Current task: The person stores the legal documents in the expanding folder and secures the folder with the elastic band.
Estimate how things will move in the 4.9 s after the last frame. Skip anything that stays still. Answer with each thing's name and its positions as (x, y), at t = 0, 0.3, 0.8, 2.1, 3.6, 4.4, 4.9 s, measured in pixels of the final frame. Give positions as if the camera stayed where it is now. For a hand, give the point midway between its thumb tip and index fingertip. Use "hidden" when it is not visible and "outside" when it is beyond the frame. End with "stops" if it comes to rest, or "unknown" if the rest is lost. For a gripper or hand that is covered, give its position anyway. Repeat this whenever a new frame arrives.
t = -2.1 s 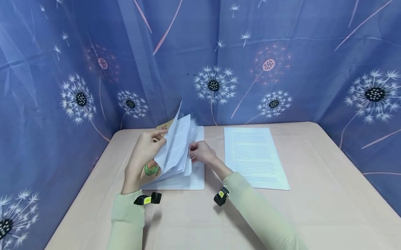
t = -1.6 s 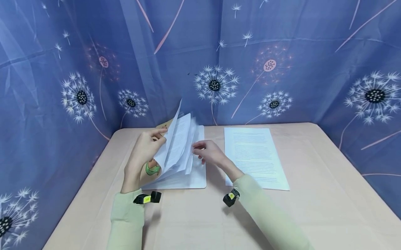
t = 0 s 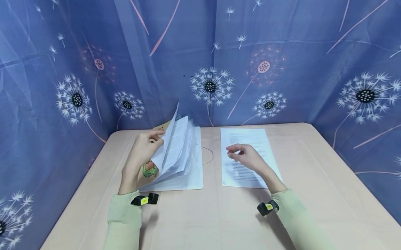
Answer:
right hand: (230, 152) (237, 152) (256, 150) (268, 156) stops

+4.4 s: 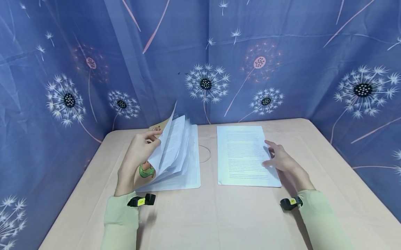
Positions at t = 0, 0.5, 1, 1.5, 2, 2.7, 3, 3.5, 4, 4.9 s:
white printed document: (245, 154) (245, 155) (243, 155) (243, 156) (242, 156) (242, 157) (242, 155) (243, 152) (241, 148) (240, 136)
right hand: (266, 152) (267, 153) (267, 156) (266, 162) (265, 152) (262, 160) (262, 157) (263, 153) (263, 150) (262, 142)

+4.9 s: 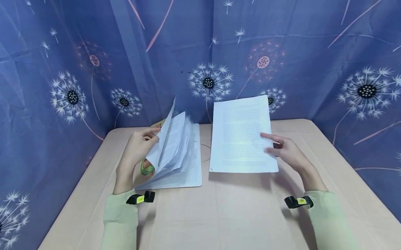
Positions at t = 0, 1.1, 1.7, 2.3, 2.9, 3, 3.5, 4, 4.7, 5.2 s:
white printed document: (242, 135) (230, 138) (225, 144) (219, 145) (219, 146) (218, 146) (214, 148) (212, 144) (208, 140) (202, 142)
right hand: (264, 142) (251, 145) (245, 149) (240, 150) (239, 150) (238, 150) (233, 151) (230, 148) (225, 144) (217, 145)

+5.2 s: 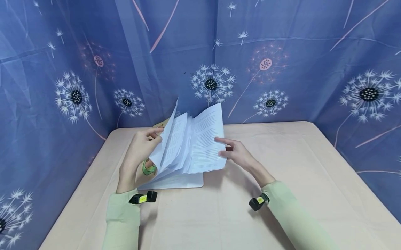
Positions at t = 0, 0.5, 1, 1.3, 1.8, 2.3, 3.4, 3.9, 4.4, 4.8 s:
white printed document: (204, 142) (205, 143) (202, 145) (200, 146) (197, 150) (195, 151) (195, 152) (194, 153) (192, 154) (190, 154)
right hand: (219, 146) (219, 147) (215, 148) (211, 149) (205, 151) (201, 153) (198, 156) (193, 155) (194, 158) (191, 158)

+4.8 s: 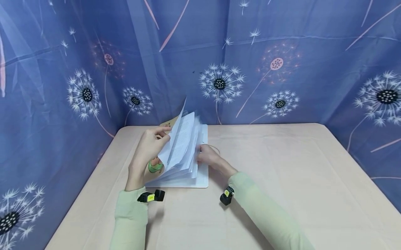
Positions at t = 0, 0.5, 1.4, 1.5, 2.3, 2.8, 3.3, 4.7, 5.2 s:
left hand: (171, 132) (176, 134) (196, 147) (197, 149) (201, 164) (194, 159) (195, 160) (192, 157) unknown
right hand: (198, 158) (205, 152) (220, 153) (220, 153) (221, 153) (224, 152) (225, 151) (216, 149) (208, 148)

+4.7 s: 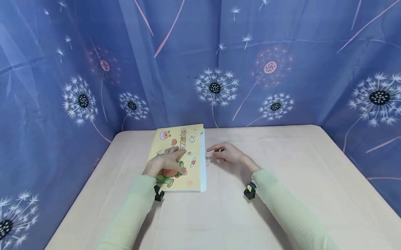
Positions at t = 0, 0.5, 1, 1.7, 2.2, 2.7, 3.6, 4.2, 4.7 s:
right hand: (212, 152) (204, 151) (201, 151) (196, 154) (194, 153) (190, 154) (191, 157) (197, 156) (200, 155)

